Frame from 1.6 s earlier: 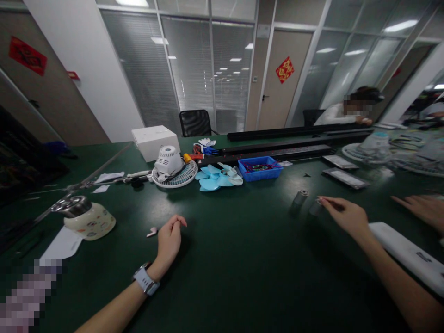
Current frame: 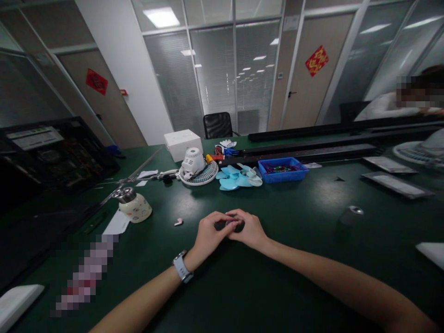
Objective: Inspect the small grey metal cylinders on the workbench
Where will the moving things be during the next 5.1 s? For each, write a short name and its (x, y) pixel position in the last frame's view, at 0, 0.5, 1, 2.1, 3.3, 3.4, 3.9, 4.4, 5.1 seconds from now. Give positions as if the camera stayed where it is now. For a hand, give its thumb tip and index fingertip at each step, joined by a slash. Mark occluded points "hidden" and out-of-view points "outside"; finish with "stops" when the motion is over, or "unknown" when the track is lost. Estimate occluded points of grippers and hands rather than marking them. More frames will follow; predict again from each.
grey metal cylinder: (232, 224) (231, 226) (264, 210) (325, 195) stops
grey metal cylinder: (351, 216) (351, 216) (351, 216) (351, 216) (351, 216) (351, 216) (319, 219) (231, 232) (229, 232)
left hand: (234, 223)/(235, 221) (218, 217)/(218, 217) (218, 223)/(220, 220) (205, 210)/(210, 212) (207, 211)/(209, 212) (206, 212)/(208, 212) (211, 213)/(212, 213) (232, 228)/(236, 223) (216, 227)/(218, 220)
right hand: (228, 234)/(226, 216) (225, 236)/(227, 222) (259, 216)/(257, 207) (214, 227)/(215, 223) (332, 186)/(332, 186) (340, 186)/(340, 186) (316, 226)/(310, 210) (228, 243)/(225, 235) (227, 244)/(223, 225)

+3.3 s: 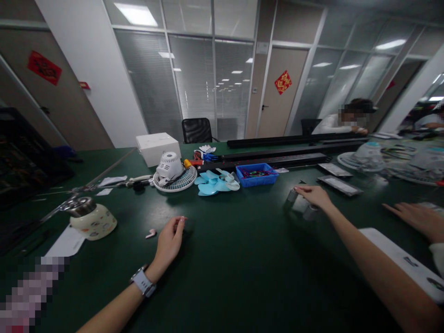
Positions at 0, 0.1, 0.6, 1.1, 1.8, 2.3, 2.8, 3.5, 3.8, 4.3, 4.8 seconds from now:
grey metal cylinder: (310, 212) (310, 212) (287, 218) (208, 240) (207, 239) (293, 208) (310, 205) stops
left hand: (184, 219)/(187, 220) (184, 220)/(186, 220) (188, 221)/(189, 221) (210, 234)/(214, 229) (194, 236)/(196, 228) (180, 224)/(188, 221) (176, 223)/(180, 221) (179, 224)/(183, 222) stops
right hand: (296, 188)/(297, 188) (302, 188)/(303, 187) (285, 224)/(280, 211) (206, 250)/(204, 243) (206, 251)/(201, 233) (289, 212)/(291, 204) (242, 225)/(239, 211) (297, 196)/(295, 194) (319, 202)/(318, 200) (317, 199)/(318, 200) (288, 193)/(293, 186)

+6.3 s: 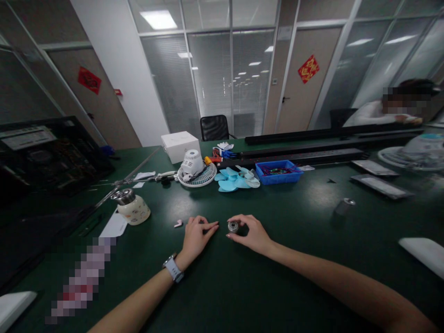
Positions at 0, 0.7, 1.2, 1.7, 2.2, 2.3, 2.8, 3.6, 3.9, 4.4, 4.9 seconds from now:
grey metal cylinder: (233, 227) (291, 206) (324, 195) stops
grey metal cylinder: (345, 206) (345, 206) (345, 206) (345, 206) (345, 206) (345, 206) (343, 206) (225, 234) (225, 232) (238, 231) (335, 208)
tiny dark metal insert: (219, 225) (216, 225) (213, 225) hidden hidden hidden hidden hidden (218, 215) (215, 227) (213, 226)
left hand: (216, 227)/(218, 223) (205, 217)/(206, 229) (204, 221)/(207, 229) (207, 218)/(207, 231) (208, 218)/(208, 229) (208, 218)/(208, 229) (210, 219)/(209, 230) (227, 228)/(231, 222) (216, 220)/(219, 214) (212, 226)/(213, 216) (202, 216)/(207, 215)
right hand: (230, 237)/(229, 222) (307, 190)/(309, 178) (215, 225)/(214, 224) (310, 180)/(307, 171) (331, 184)/(327, 176) (331, 184)/(328, 177) (335, 209)/(342, 199) (221, 245)/(221, 233) (221, 247)/(221, 229) (236, 241)/(234, 224) (326, 213)/(333, 208)

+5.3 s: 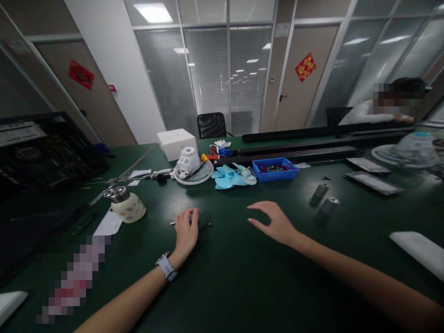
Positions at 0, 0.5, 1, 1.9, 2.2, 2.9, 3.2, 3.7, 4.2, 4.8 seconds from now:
grey metal cylinder: (320, 192) (320, 192) (320, 192) (320, 192) (316, 190) (229, 225) (229, 224) (228, 225) (228, 225) (315, 191)
tiny dark metal insert: (210, 224) (225, 221) hidden hidden hidden hidden hidden hidden (212, 220) (208, 221)
left hand: (196, 212)/(199, 212) (198, 213)/(200, 214) (201, 213)/(201, 214) (201, 213)/(202, 215) (202, 213)/(202, 215) (226, 223)/(230, 217) (226, 218)/(229, 218) (229, 220)/(231, 217) (208, 222)/(210, 219) (198, 212)/(202, 221)
right hand: (254, 221)/(250, 209) (228, 222)/(226, 219) (335, 199)/(335, 198) (324, 190)/(333, 184) (313, 189)/(322, 185) (228, 231)/(223, 220) (227, 233)/(223, 220) (227, 233)/(223, 220) (227, 234)/(222, 219) (308, 192)/(317, 190)

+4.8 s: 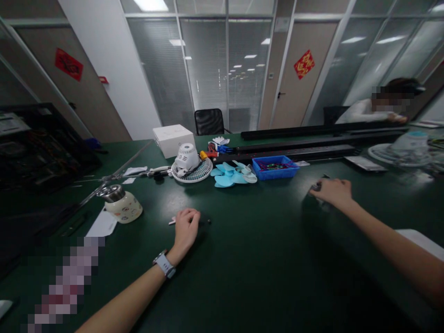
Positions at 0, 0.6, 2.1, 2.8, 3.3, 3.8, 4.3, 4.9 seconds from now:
grey metal cylinder: (330, 203) (330, 203) (330, 203) (330, 203) (330, 203) (330, 203) (308, 206) (232, 222)
left hand: (199, 212)/(202, 221) (197, 211)/(198, 223) (200, 210)/(202, 220) (199, 210)/(202, 220) (197, 210)/(200, 220) (199, 210)/(201, 220) (205, 211)/(206, 220) (234, 216)/(238, 210)
right hand: (309, 190)/(317, 188) (210, 223)/(210, 216) (324, 179)/(328, 180) (322, 181)/(326, 182) (323, 180)/(325, 180) (334, 181)/(335, 178) (296, 213)/(296, 202) (230, 229)/(228, 218)

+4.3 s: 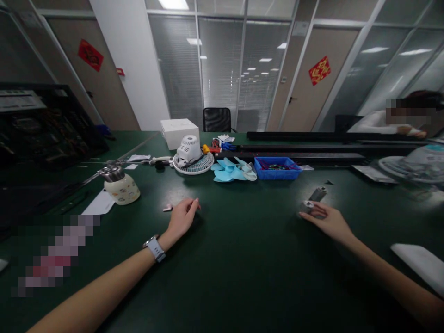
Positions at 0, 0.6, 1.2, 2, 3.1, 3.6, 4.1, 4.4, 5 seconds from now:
grey metal cylinder: (318, 195) (318, 195) (318, 195) (318, 195) (318, 195) (318, 195) (319, 192) (307, 181) (218, 214)
grey metal cylinder: (306, 208) (225, 215) (225, 212) (325, 207) stops
left hand: (199, 200)/(200, 210) (227, 209)/(233, 203) (207, 216)/(210, 207) (187, 206)/(189, 216) (189, 208)/(190, 217) (190, 208)/(190, 217) (191, 208)/(191, 217) (192, 208)/(191, 218) (216, 215)/(221, 209)
right hand: (292, 214)/(294, 203) (222, 221)/(222, 210) (223, 222)/(222, 208) (287, 218)/(290, 205) (331, 204)/(329, 203) (330, 205)/(328, 205) (318, 191)/(320, 185) (298, 187)/(297, 178) (215, 227)/(212, 210)

